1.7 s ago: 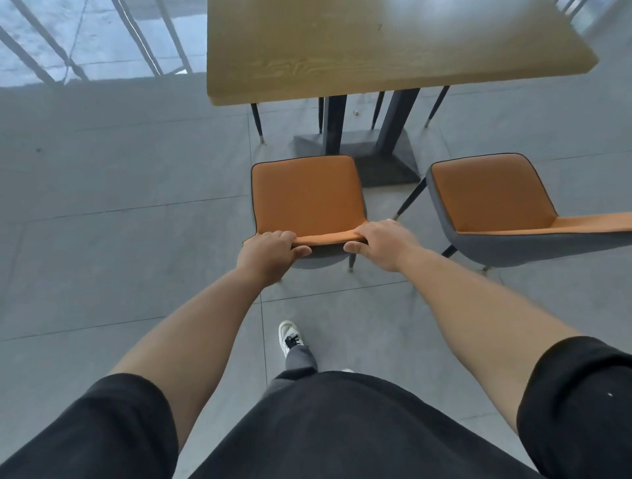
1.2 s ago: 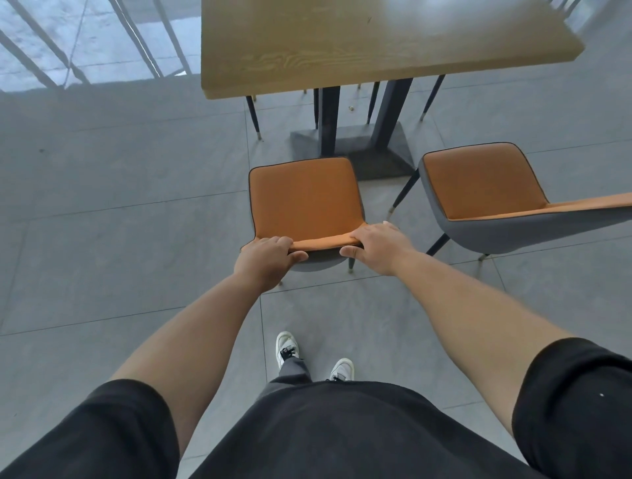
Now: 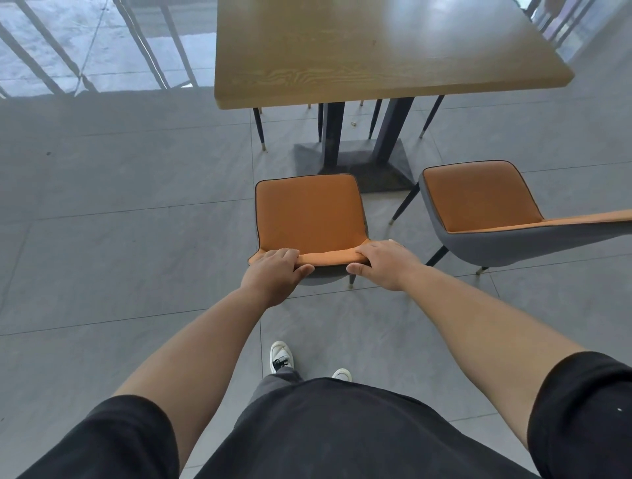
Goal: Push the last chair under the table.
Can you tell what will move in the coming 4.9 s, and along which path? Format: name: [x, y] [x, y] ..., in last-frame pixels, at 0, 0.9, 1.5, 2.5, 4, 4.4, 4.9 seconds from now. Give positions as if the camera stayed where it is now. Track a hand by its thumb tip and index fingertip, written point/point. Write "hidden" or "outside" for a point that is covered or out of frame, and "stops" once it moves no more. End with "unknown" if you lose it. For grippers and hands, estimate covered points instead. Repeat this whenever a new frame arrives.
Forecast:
orange chair with grey back: [310, 226] [333, 247] stops
left hand: [310, 264]/[297, 257] [74, 195]/[64, 178] [57, 94]/[47, 83] outside outside outside outside
right hand: [347, 266]/[359, 261] [138, 178]/[160, 164] [101, 81]/[118, 69] outside outside outside outside

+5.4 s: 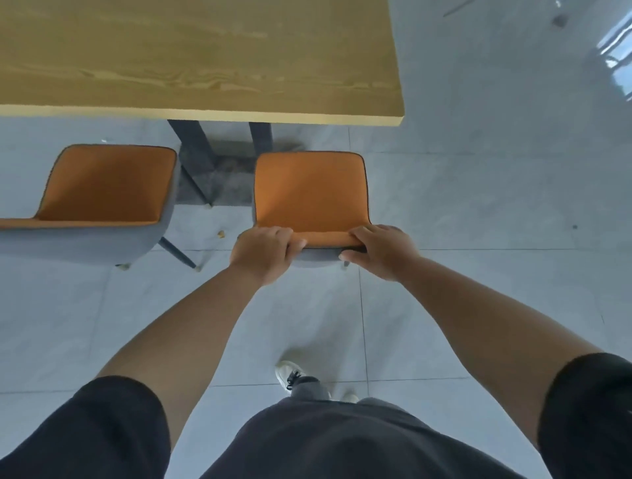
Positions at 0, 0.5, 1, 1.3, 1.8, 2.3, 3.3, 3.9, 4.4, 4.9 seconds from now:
orange chair with grey back: [311, 205] [313, 234] [308, 261] [304, 276] [303, 293] [304, 292] [309, 277] stops
left hand: [301, 239]/[279, 249] [306, 302]/[287, 300] [298, 352]/[274, 350] [281, 379]/[254, 376] [276, 426]/[247, 414] [278, 422]/[252, 415] [251, 424]/[236, 393] outside outside outside
right hand: [340, 251]/[353, 242] [349, 311]/[368, 310] [344, 359]/[366, 359] [329, 389]/[347, 380] [326, 427]/[340, 417] [326, 436]/[343, 418] [320, 424]/[335, 374] [89, 430]/[139, 364] outside outside

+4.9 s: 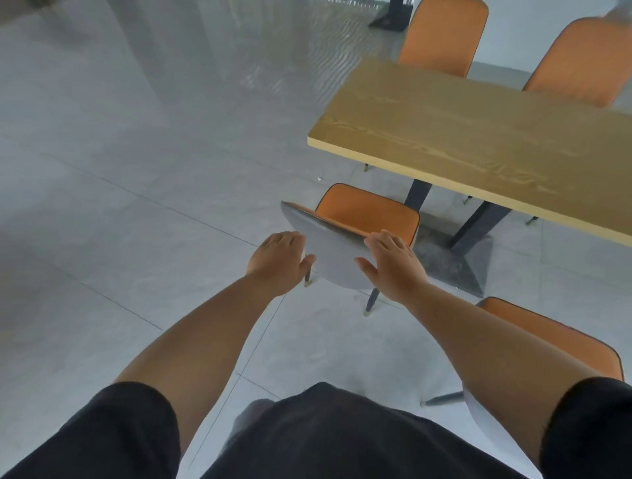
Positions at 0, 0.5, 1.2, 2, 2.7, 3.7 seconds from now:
orange chair with grey back: [354, 232] [358, 232] [352, 241] [340, 279] [340, 280] [338, 285]
left hand: [311, 254]/[300, 239] [316, 223]/[314, 215] [305, 250]/[296, 245] [281, 307]/[272, 300] [280, 310]/[269, 302] [270, 318]/[259, 310]
right hand: [358, 259]/[368, 245] [339, 235]/[357, 235] [332, 264]/[347, 268] [310, 327]/[330, 329] [308, 331]/[327, 331] [311, 350]/[334, 338]

